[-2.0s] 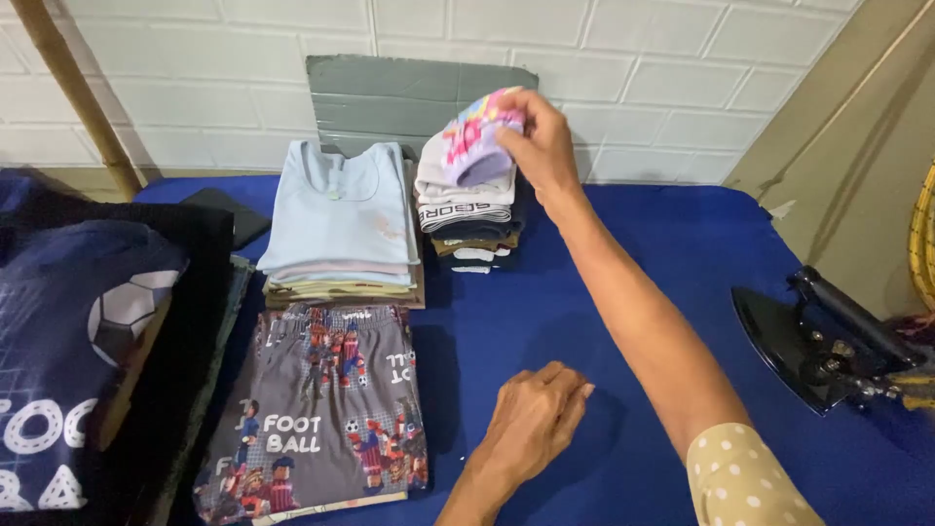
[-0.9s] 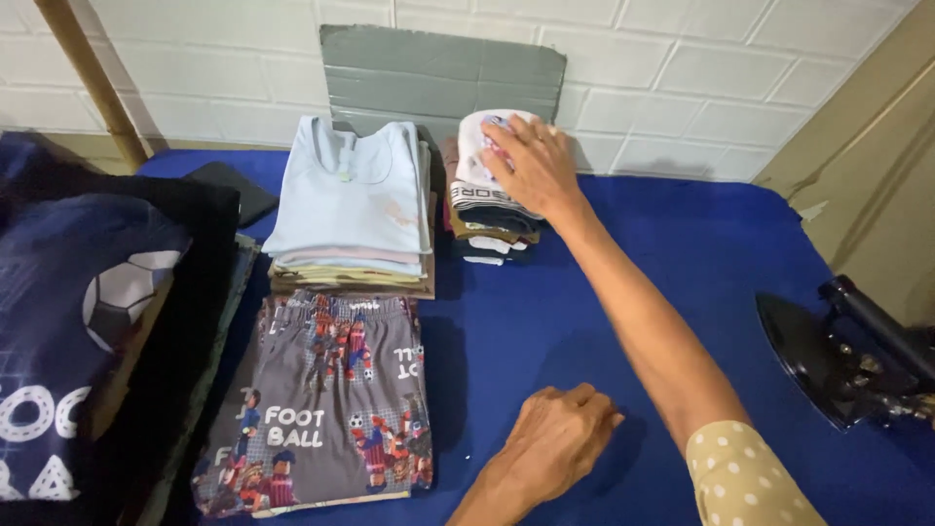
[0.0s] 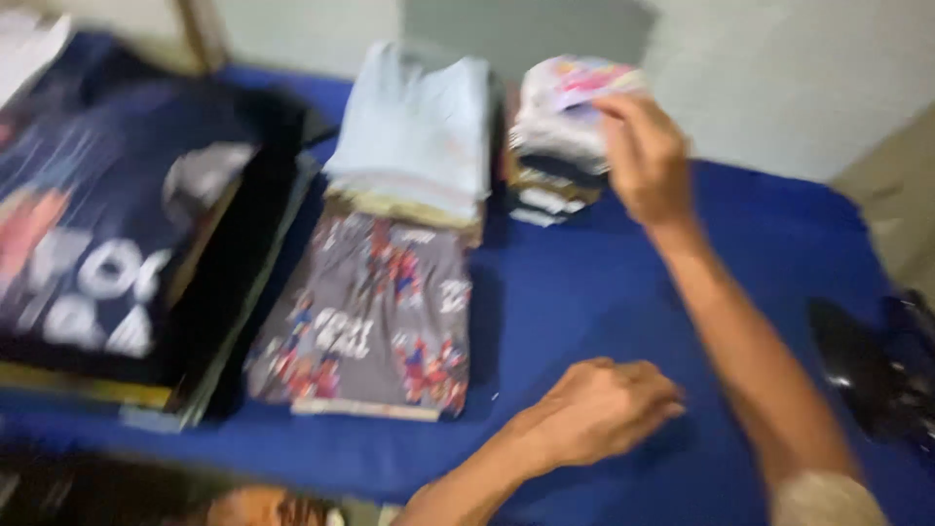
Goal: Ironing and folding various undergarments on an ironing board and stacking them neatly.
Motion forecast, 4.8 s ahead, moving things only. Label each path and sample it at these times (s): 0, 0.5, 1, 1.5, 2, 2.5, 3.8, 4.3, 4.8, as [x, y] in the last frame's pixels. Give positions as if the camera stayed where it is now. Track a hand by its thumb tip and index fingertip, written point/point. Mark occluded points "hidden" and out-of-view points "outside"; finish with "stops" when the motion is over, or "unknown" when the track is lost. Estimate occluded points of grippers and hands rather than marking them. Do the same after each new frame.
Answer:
yellow cartoon underwear: hidden outside outside outside outside outside outside [383, 487] outside
left hand: [673, 418]/[670, 407] outside outside outside/[283, 512] outside outside outside outside outside

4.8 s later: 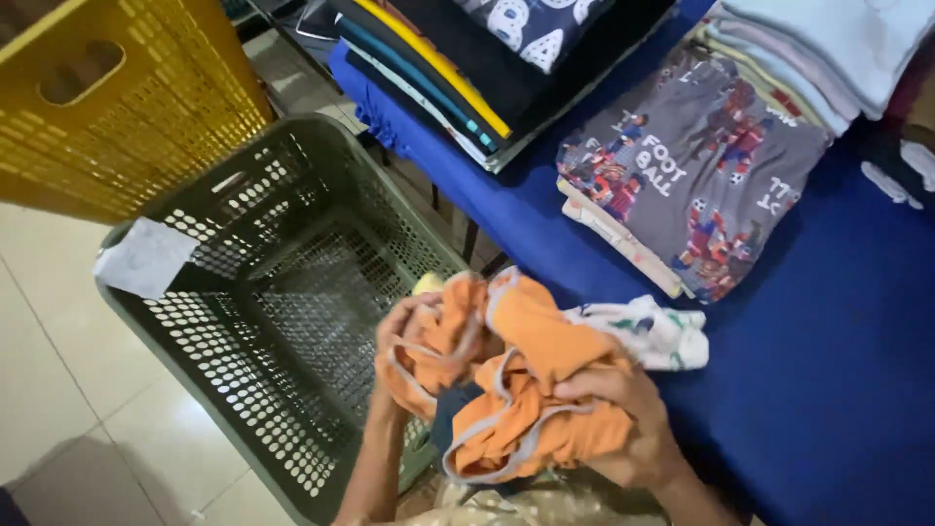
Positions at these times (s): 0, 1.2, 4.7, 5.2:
yellow cartoon underwear: [428, 286] [399, 341] outside outside
orange briefs with grey trim: [544, 387] [585, 449] outside outside
bundle of mixed undergarments: [460, 358] [505, 407] [883, 275] [883, 275]
left hand: [420, 323]/[437, 306] [445, 348]/[453, 328] outside/[602, 509] outside
right hand: [569, 447]/[568, 399] [574, 425]/[582, 410] outside outside

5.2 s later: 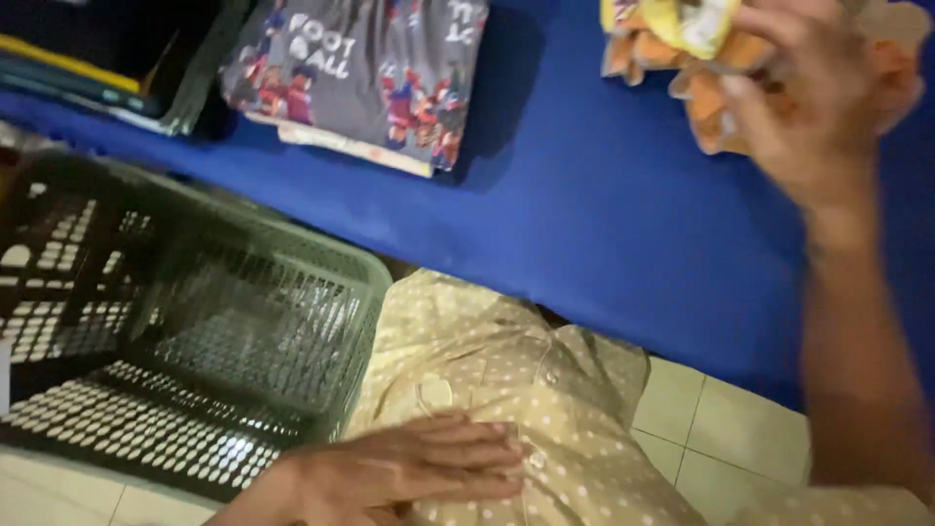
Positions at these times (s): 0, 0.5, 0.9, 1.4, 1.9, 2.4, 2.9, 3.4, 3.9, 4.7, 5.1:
yellow cartoon underwear: [684, 22] [655, 54] [655, 54] [655, 54] [655, 54] outside outside outside [729, 28] [794, 179] [834, 175]
orange briefs with grey trim: [789, 95] [789, 95] [789, 95] [789, 95] [789, 95] [789, 95] [708, 87] outside outside stops
bundle of mixed undergarments: [650, 56] [650, 56] [650, 56] [650, 56] [650, 56] [650, 56] outside outside stops
left hand: outside/[515, 486] [358, 309]/[380, 285] [369, 338]/[387, 326] [345, 292]/[357, 277] outside [664, 65]/[658, 44] [665, 53]/outside [670, 128]/[692, 96] [677, 103]/[707, 37] [751, 222]/[779, 166] [760, 172]/[770, 186]
right hand: [731, 67]/[740, 22] [669, 223]/[629, 157] [457, 373]/[414, 348] outside outside [650, 111]/[667, 60] [708, 119]/[753, 40] outside outside [870, 185]/[883, 157] [911, 160]/[923, 141]

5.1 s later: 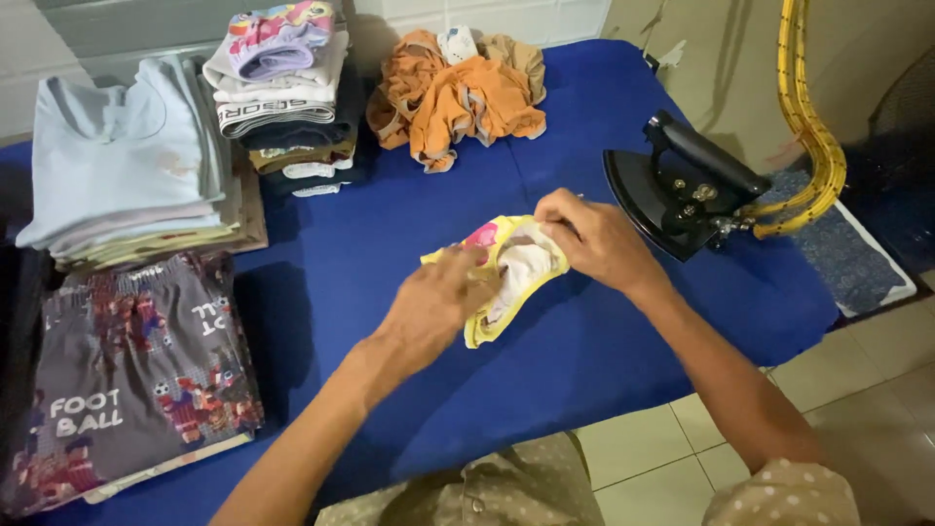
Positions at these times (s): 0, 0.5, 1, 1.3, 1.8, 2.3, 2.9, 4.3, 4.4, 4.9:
yellow cartoon underwear: [504, 270] [477, 226] [461, 248] [467, 278] [464, 251] [581, 205] stops
black steam iron: [682, 187] [682, 187] [682, 187] [682, 187] [682, 187] [676, 190] [477, 251] [554, 229] [550, 221] [652, 273]
left hand: [474, 288]/[485, 292] [382, 240]/[365, 225] [320, 255]/[313, 254] [380, 243]/[408, 224] [407, 316]/[416, 316] [391, 313]/[395, 295] [351, 299]/[355, 275] [390, 312]/[402, 285] [389, 310]/[406, 291] [467, 270]/[481, 260]
right hand: [548, 228]/[541, 217] [601, 168]/[595, 190] [616, 201]/[617, 199] [580, 199]/[578, 189] [571, 271]/[563, 275] [644, 126]/[672, 136] [422, 230]/[430, 206] [523, 186]/[557, 187] [539, 161]/[531, 134] [624, 220]/[629, 219]

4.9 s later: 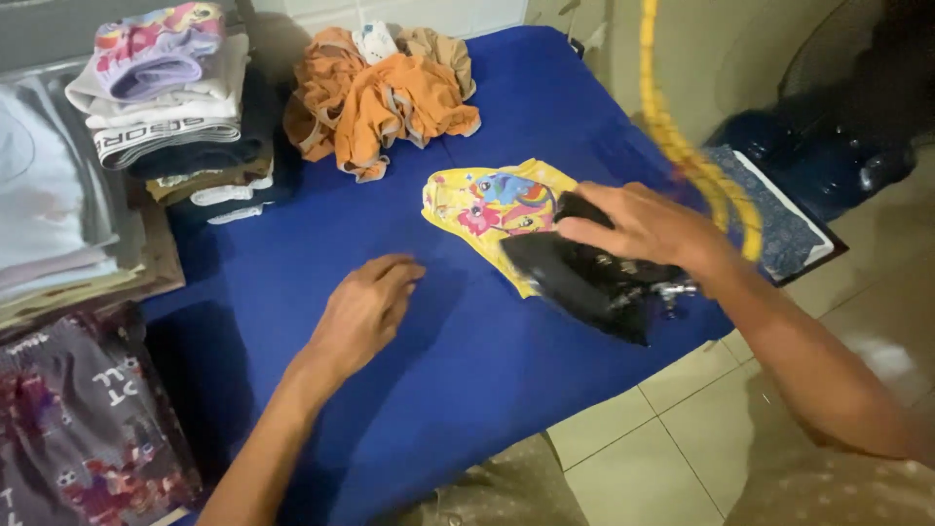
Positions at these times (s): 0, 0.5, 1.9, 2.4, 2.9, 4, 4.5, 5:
yellow cartoon underwear: [497, 213] [517, 217] [390, 314] [370, 301] [372, 288] [390, 286] [413, 296] outside
black steam iron: [596, 270] [660, 206] stops
left hand: [410, 288]/[424, 275] [421, 225]/[436, 214] [329, 309]/[307, 269] [320, 304]/[307, 276] [307, 292]/[301, 263] [395, 311]/[398, 304] [399, 328]/[403, 312] [359, 319]/[367, 296]
right hand: [562, 221]/[569, 217] [593, 153]/[604, 120] [459, 368]/[465, 346] [395, 261]/[393, 251] [388, 345]/[364, 298] [426, 293]/[402, 284] [420, 279]/[404, 266] outside

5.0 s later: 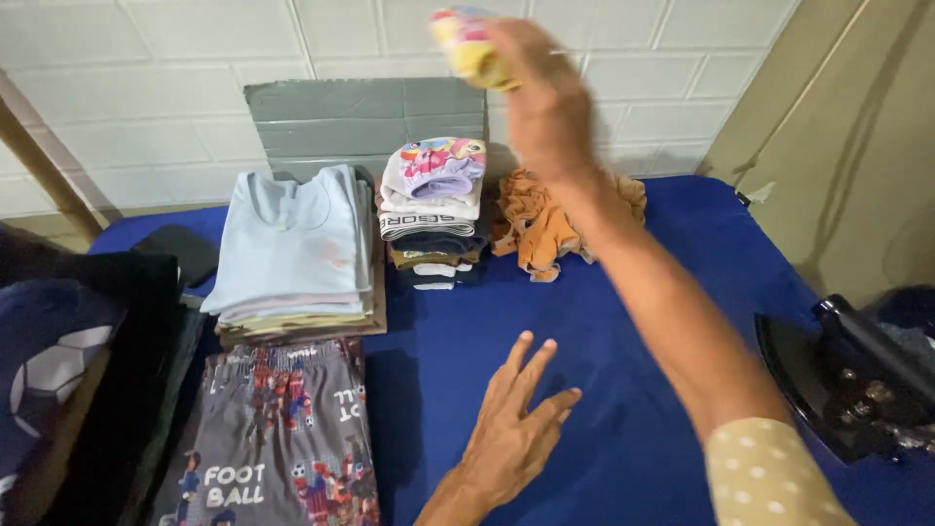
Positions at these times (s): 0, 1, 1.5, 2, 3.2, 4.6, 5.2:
yellow cartoon underwear: [475, 48] [430, 154] stops
orange briefs with grey trim: [552, 234] [584, 227] [668, 195] [668, 287] [614, 392] [633, 190] [675, 359]
left hand: [559, 411]/[576, 393] [564, 426]/[581, 407] [567, 391]/[570, 347] [501, 298]/[499, 288] [536, 337]/[538, 325] [475, 255]/[451, 242] [498, 310]/[500, 282]
right hand: [511, 62]/[494, 25] [537, 271]/[537, 265] [756, 101]/[776, 115] [911, 194]/[897, 197] [666, 338]/[661, 343] [868, 323]/[913, 337] outside/[907, 314]

